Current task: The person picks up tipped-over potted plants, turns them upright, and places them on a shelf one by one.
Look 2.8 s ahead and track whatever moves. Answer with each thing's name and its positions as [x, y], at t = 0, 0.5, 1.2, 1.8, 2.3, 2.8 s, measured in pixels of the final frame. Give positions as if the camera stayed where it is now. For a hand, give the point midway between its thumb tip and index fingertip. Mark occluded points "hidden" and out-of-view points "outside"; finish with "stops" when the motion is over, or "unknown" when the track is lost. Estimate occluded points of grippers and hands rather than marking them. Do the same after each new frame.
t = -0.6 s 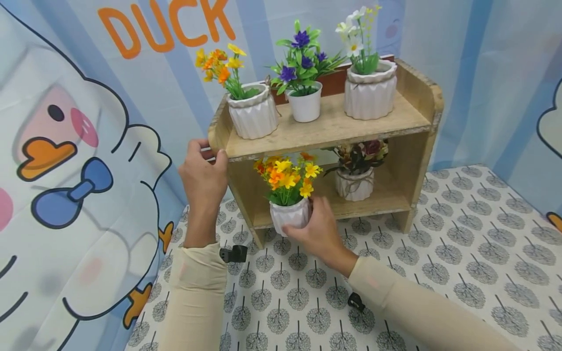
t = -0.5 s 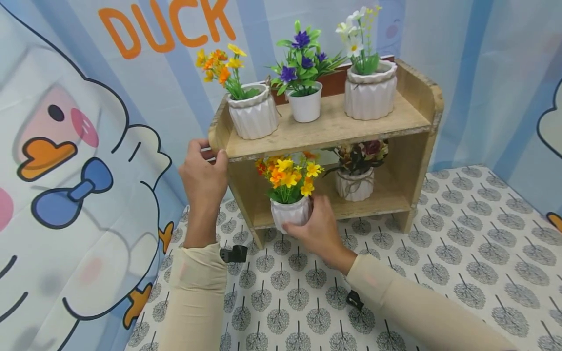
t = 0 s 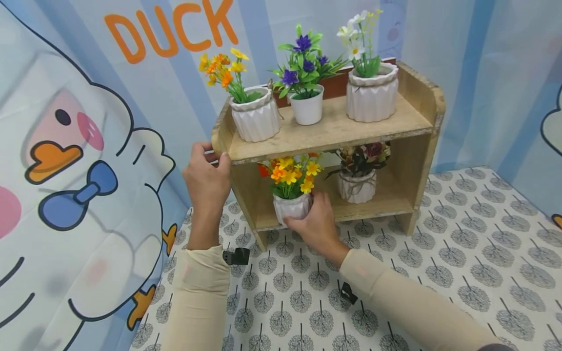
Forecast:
right hand: [294, 204] [292, 196] [294, 187] [294, 187] [295, 187] [300, 188]

